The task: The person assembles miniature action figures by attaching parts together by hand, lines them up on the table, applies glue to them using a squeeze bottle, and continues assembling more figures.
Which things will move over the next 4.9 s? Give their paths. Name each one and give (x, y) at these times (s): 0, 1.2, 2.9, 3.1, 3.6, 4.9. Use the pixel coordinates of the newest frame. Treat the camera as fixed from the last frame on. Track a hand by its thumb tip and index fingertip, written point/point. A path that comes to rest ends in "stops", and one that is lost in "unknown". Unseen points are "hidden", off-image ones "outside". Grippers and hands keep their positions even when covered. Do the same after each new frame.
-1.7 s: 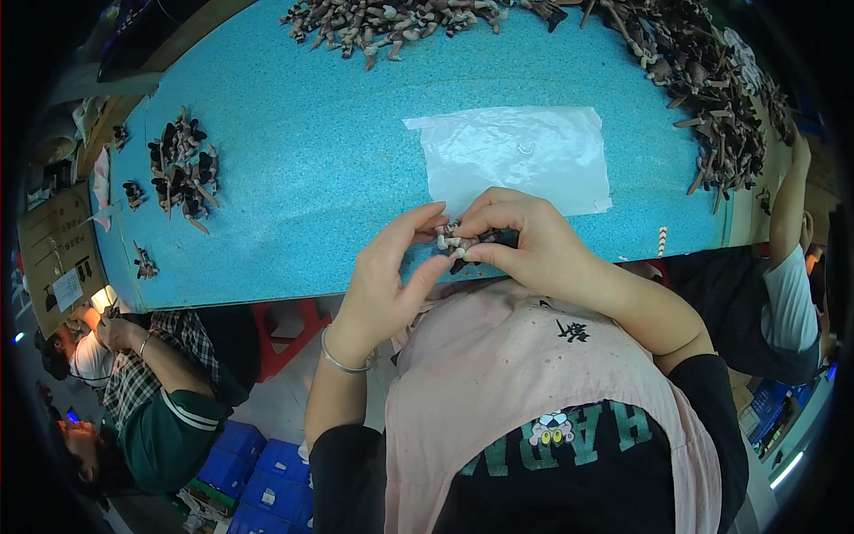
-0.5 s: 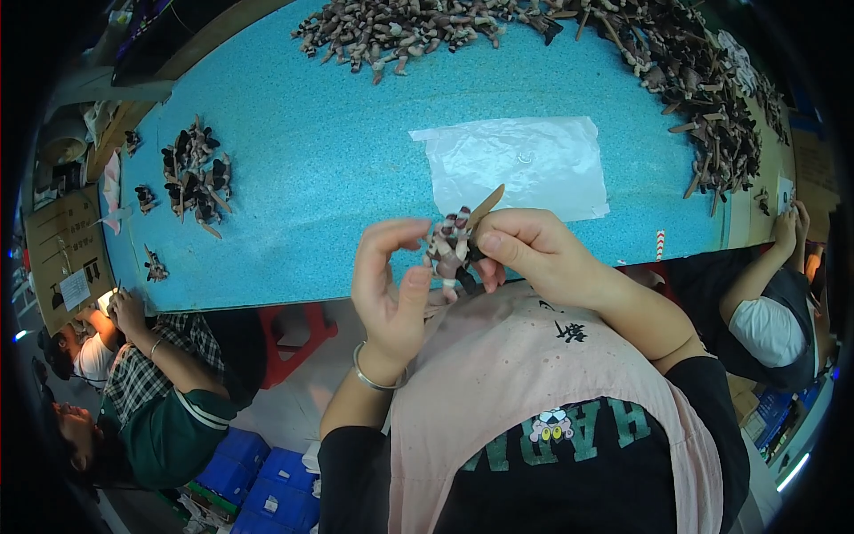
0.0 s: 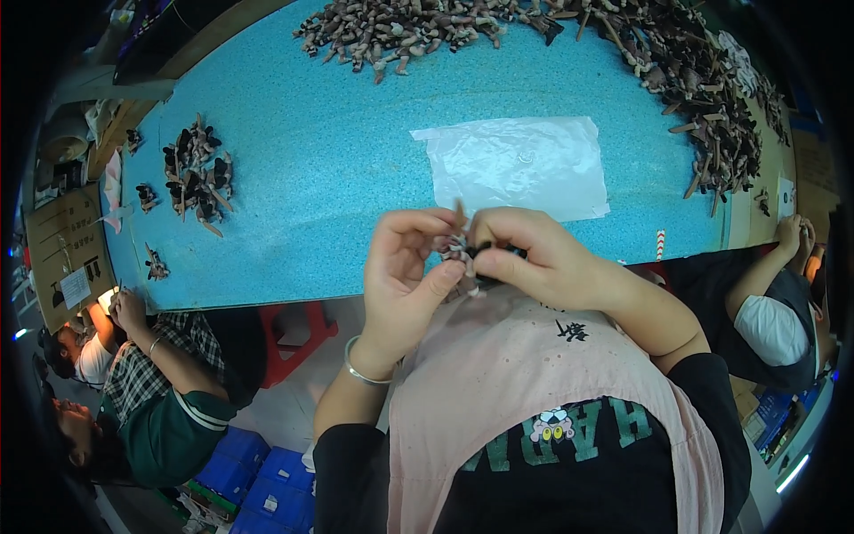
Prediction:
assembled brown action figure with sword: (459, 256) (437, 236) (277, 186) (182, 185) hidden hidden
brown action figure body with sword: hidden hidden (523, 239) (523, 239) (535, 260) (505, 269)
small gray-brown figure part: hidden hidden hidden (574, 59) (552, 153) (499, 263)
left hand: (467, 274)/(445, 225) (460, 272)/(436, 232) (293, 198)/(274, 179) (209, 171)/(183, 153) (510, 264)/(545, 227) (504, 283)/(493, 236)
right hand: (472, 270)/(483, 260) (466, 232)/(437, 198) (584, 73)/(563, 63) (576, 61)/(565, 50) (547, 160)/(546, 145) (516, 276)/(504, 256)

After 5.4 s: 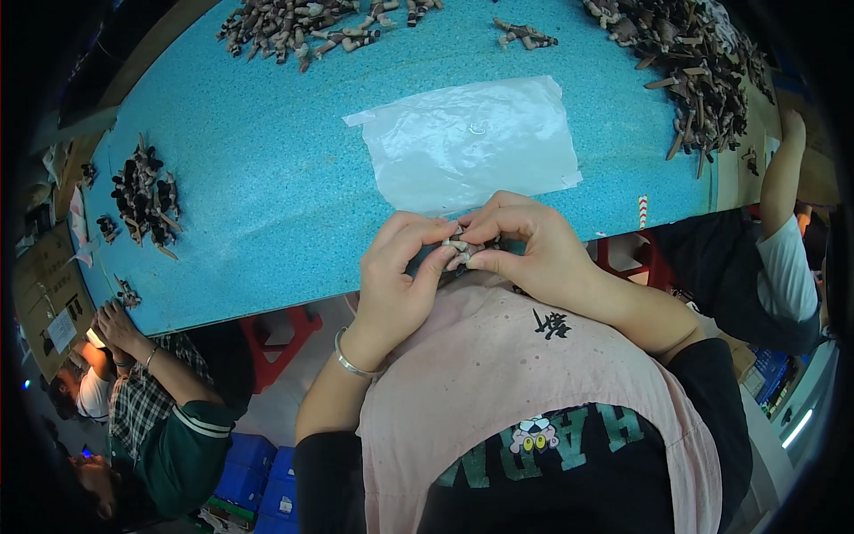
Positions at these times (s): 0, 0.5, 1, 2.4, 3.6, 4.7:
brown action figure body with sword: (470, 250) (441, 238) (463, 279) (426, 256) (392, 217) hidden
small gray-brown figure part: (460, 248) (425, 242) (450, 281) (420, 277) (381, 247) hidden
left hand: (446, 251)/(451, 229) (410, 263)/(397, 236) (448, 278)/(439, 229) (452, 300)/(431, 237) (417, 257)/(385, 215) (380, 205)/(382, 189)
right hand: (475, 266)/(466, 246) (470, 225)/(463, 225) (466, 274)/(477, 277) (441, 267)/(400, 231) (398, 239)/(362, 167) (425, 253)/(411, 246)

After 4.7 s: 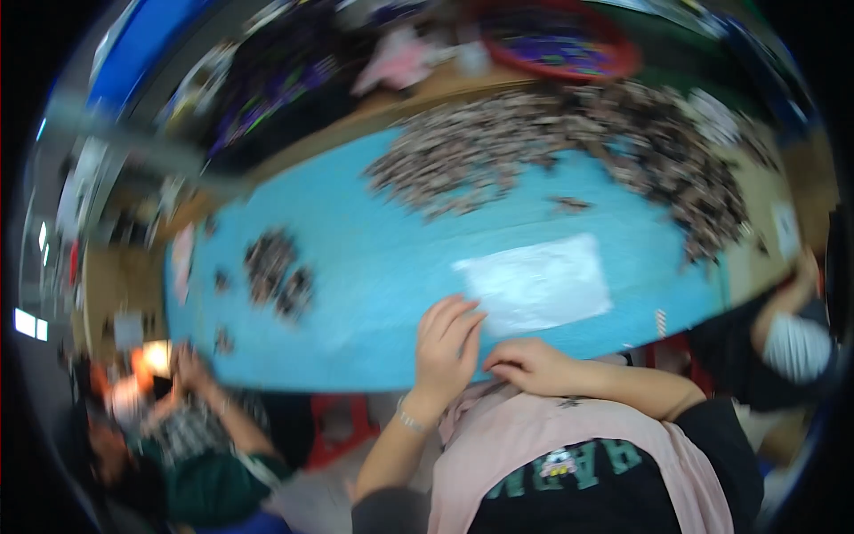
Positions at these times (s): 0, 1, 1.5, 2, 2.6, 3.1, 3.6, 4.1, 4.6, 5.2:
headless figure body with sword: hidden (649, 215) (622, 293) (574, 346) (529, 346) stops
headless figure body with sword: hidden (696, 255) (651, 316) (656, 320) (558, 351) (556, 342) stops
headless figure body with sword: hidden (612, 185) (612, 185) (612, 185) (612, 185) (612, 185) (602, 182) (456, 331) (443, 355) (490, 359)
headless figure body with sword: hidden hidden (643, 193) (643, 193) (643, 193) (643, 193) (616, 195) (605, 193) (621, 242) (609, 279)
left hand: (474, 326)/(478, 315) (647, 239)/(648, 218) (608, 316)/(627, 278) (568, 348)/(572, 339) (522, 366)/(529, 331) (538, 334)/(552, 301) (598, 181)/(603, 158) (446, 340)/(466, 314) (437, 370)/(443, 336) (483, 383)/(504, 342)
right hand: (499, 364)/(490, 359) (677, 270)/(692, 250) (637, 320)/(655, 290) (637, 332)/(659, 299) (558, 373)/(552, 336) (611, 282)/(616, 254) (620, 200)/(614, 189) (600, 204)/(611, 182) (628, 259)/(635, 243) (608, 296)/(607, 260)

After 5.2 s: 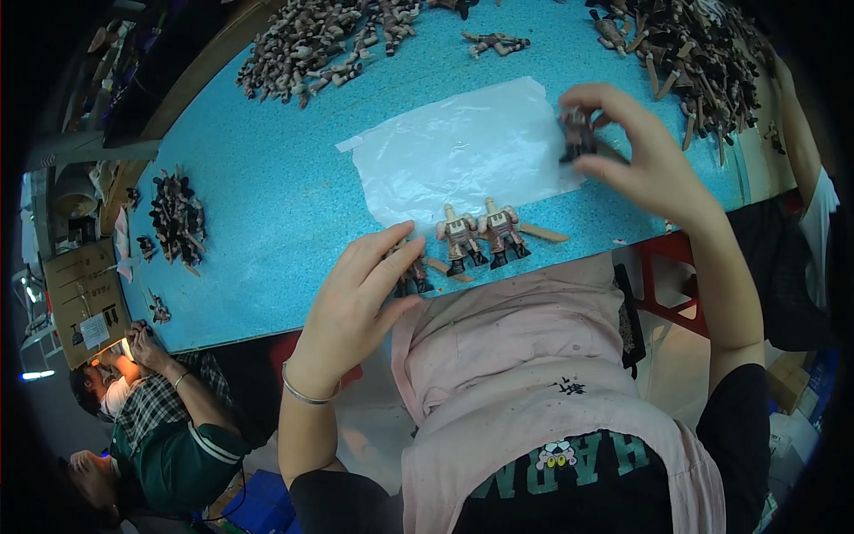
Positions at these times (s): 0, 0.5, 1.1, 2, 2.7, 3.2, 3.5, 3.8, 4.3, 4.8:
headless figure body with sword: (578, 133) (549, 232) stops
headless figure body with sword: hidden hidden outside (501, 13) (337, 277) (359, 257) (356, 266) stops
headless figure body with sword: hidden (627, 29) (602, 27) (593, 108) (622, 219) (586, 210) (583, 222) stops
white glue squeeze bottle: outside outside outside outside outside outside outside outside outside (544, 173)
left hand: (411, 305)/(423, 240) (423, 298)/(411, 228) (509, 53)/(522, 29) (488, 32)/outside (334, 307)/(325, 252) (365, 291)/(358, 238) (353, 294)/(333, 250) (289, 277)/(283, 259) (287, 278)/(285, 265) (275, 274)/(276, 260)
right hand: (582, 162)/(571, 106) (562, 252)/(544, 201) (607, 41)/(584, 24) (577, 136)/(592, 99) (634, 253)/(607, 198) (611, 247)/(580, 187) (608, 170)/(584, 121) outside outside (549, 171)/(552, 134)

